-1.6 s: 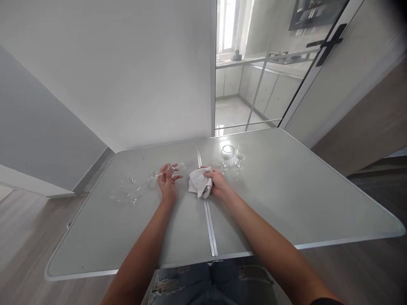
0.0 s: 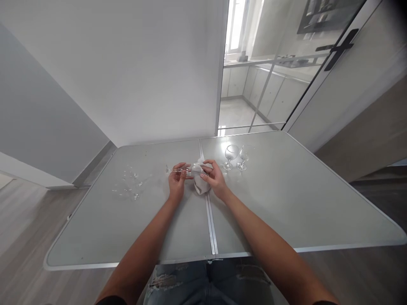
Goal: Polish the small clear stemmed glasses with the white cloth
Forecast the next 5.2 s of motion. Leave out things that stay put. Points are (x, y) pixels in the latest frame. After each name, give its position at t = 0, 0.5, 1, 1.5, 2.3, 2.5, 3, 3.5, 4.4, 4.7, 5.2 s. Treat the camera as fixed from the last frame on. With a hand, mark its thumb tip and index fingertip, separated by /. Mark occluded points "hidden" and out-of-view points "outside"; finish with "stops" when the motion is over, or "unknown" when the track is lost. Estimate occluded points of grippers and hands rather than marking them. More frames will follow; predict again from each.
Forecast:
white cloth: (201, 177) (200, 170) (198, 176) (202, 168) (197, 172) (200, 169) (198, 172) (204, 180) (215, 171) (207, 175) (202, 172)
small clear stemmed glass: (185, 170) (186, 170) (187, 168) (185, 169) (185, 170) (184, 169) (186, 170) (188, 170) (206, 171) (188, 163) (197, 171)
left hand: (186, 172)/(186, 165) (185, 171)/(188, 173) (186, 171)/(189, 165) (188, 171)/(188, 167) (187, 171)/(185, 167) (185, 169)/(184, 168) (189, 172)/(188, 169) (185, 170)/(183, 168) (201, 180)/(200, 182) (186, 171)/(189, 176) (195, 177)/(198, 182)
right hand: (201, 175)/(203, 165) (201, 187)/(193, 166) (200, 186)/(195, 162) (204, 184)/(194, 167) (205, 184)/(194, 165) (207, 182)/(193, 165) (205, 185)/(195, 164) (206, 184)/(199, 165) (214, 168)/(218, 156) (210, 164)/(212, 167) (211, 166)/(209, 167)

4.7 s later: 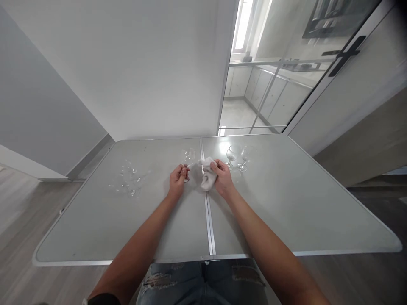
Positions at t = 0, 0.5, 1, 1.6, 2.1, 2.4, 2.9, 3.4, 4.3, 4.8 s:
white cloth: (208, 174) (203, 171) (204, 174) (213, 176) (200, 179) (204, 177) (210, 180) (205, 175) (205, 180) (213, 185)
small clear stemmed glass: (189, 161) (198, 169) (206, 168) (194, 164) (208, 170) (207, 169) (196, 165) (190, 162) (185, 159) (183, 161)
left hand: (187, 169)/(189, 175) (195, 175)/(198, 181) (207, 185)/(202, 187) (192, 172)/(190, 177) (204, 182)/(201, 186) (204, 179)/(201, 185) (193, 173)/(190, 177) (188, 170)/(186, 174) (182, 168)/(179, 174) (180, 170)/(178, 176)
right hand: (212, 163)/(213, 166) (213, 165)/(210, 166) (208, 169)/(208, 163) (221, 167)/(211, 165) (200, 174)/(209, 164) (213, 166)/(211, 160) (217, 181)/(205, 171) (217, 175)/(209, 168) (207, 171)/(208, 172) (224, 180)/(232, 182)

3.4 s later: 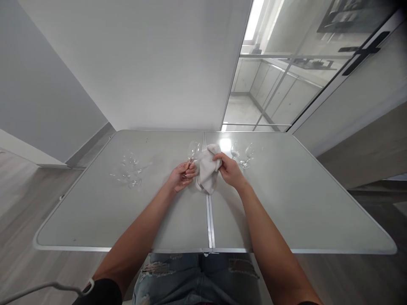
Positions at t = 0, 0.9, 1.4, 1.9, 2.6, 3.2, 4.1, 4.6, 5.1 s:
white cloth: (209, 169) (207, 175) (217, 181) (303, 205) (212, 164) (208, 166) (212, 169) (217, 163) (207, 164)
small clear stemmed glass: (193, 156) (189, 153) (187, 154) (196, 158) (203, 163) (211, 168) (214, 173) (219, 163) (213, 162)
left hand: (191, 164)/(188, 168) (186, 162)/(182, 167) (184, 164)/(181, 169) (191, 167)/(190, 173) (200, 171)/(198, 179) (208, 174)/(205, 183) (211, 177)/(206, 185) (212, 178)/(206, 183) (208, 178)/(200, 183)
right hand: (220, 170)/(213, 163) (210, 166)/(211, 167) (228, 176)/(237, 178) (317, 193)/(328, 191) (233, 159)/(216, 156) (215, 165)/(214, 160) (218, 163)/(216, 160) (212, 162)/(217, 159) (207, 170)/(211, 160)

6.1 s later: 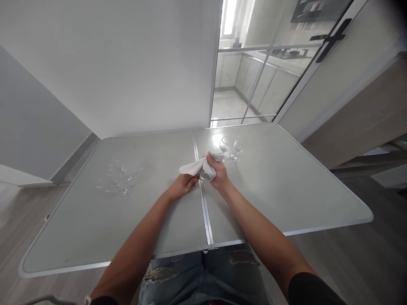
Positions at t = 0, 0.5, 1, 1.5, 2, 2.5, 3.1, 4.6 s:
white cloth: (200, 168) (190, 164) (191, 165) (189, 182) (191, 183) (194, 182) (206, 162) (188, 172)
small clear stemmed glass: (204, 173) (189, 159) (189, 161) (183, 165) (181, 166) (181, 166) (183, 166) (176, 164)
left hand: (198, 179)/(195, 185) (196, 172)/(196, 173) (190, 174)/(192, 177) (182, 163)/(183, 157) (187, 168)/(181, 159) (183, 165)/(182, 159) (183, 164)/(179, 157) (176, 162)/(176, 157)
right hand: (208, 154)/(206, 160) (191, 167)/(193, 158) (189, 166)/(190, 164) (188, 168)/(188, 175) (188, 178)/(186, 175) (187, 175)/(188, 178) (203, 162)/(204, 153) (192, 174)/(188, 173)

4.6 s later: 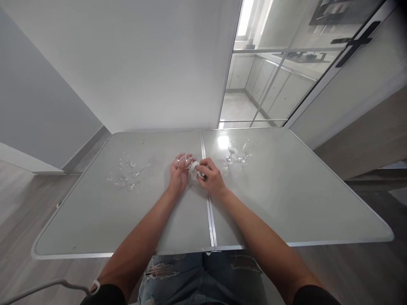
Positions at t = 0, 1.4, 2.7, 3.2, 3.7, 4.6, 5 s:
white cloth: (196, 171) (201, 180) (203, 165) stops
left hand: (185, 160)/(184, 155) (191, 163)/(188, 157) (188, 162)/(179, 156) (192, 164)/(178, 156) stops
right hand: (199, 174)/(196, 172) (198, 171)/(200, 171) (210, 159)/(209, 165) (206, 162)/(204, 161) stops

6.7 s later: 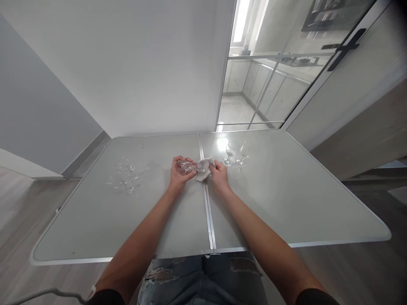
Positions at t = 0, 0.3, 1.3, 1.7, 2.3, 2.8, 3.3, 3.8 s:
white cloth: (204, 169) (199, 172) (204, 186) (228, 179) (258, 179) stops
small clear stemmed glass: (189, 168) (181, 164) (195, 171) (235, 164) (257, 162) (253, 159) stops
left hand: (196, 172)/(183, 161) (188, 164)/(174, 158) (198, 179)/(189, 159) (177, 160)/(182, 161) (189, 163)/(189, 167) stops
right hand: (209, 164)/(205, 164) (207, 168)/(205, 171) (203, 173)/(203, 174) (234, 167)/(231, 164) (260, 161)/(258, 162) (254, 159)/(255, 160) (254, 159)/(255, 160) (256, 161)/(266, 159)

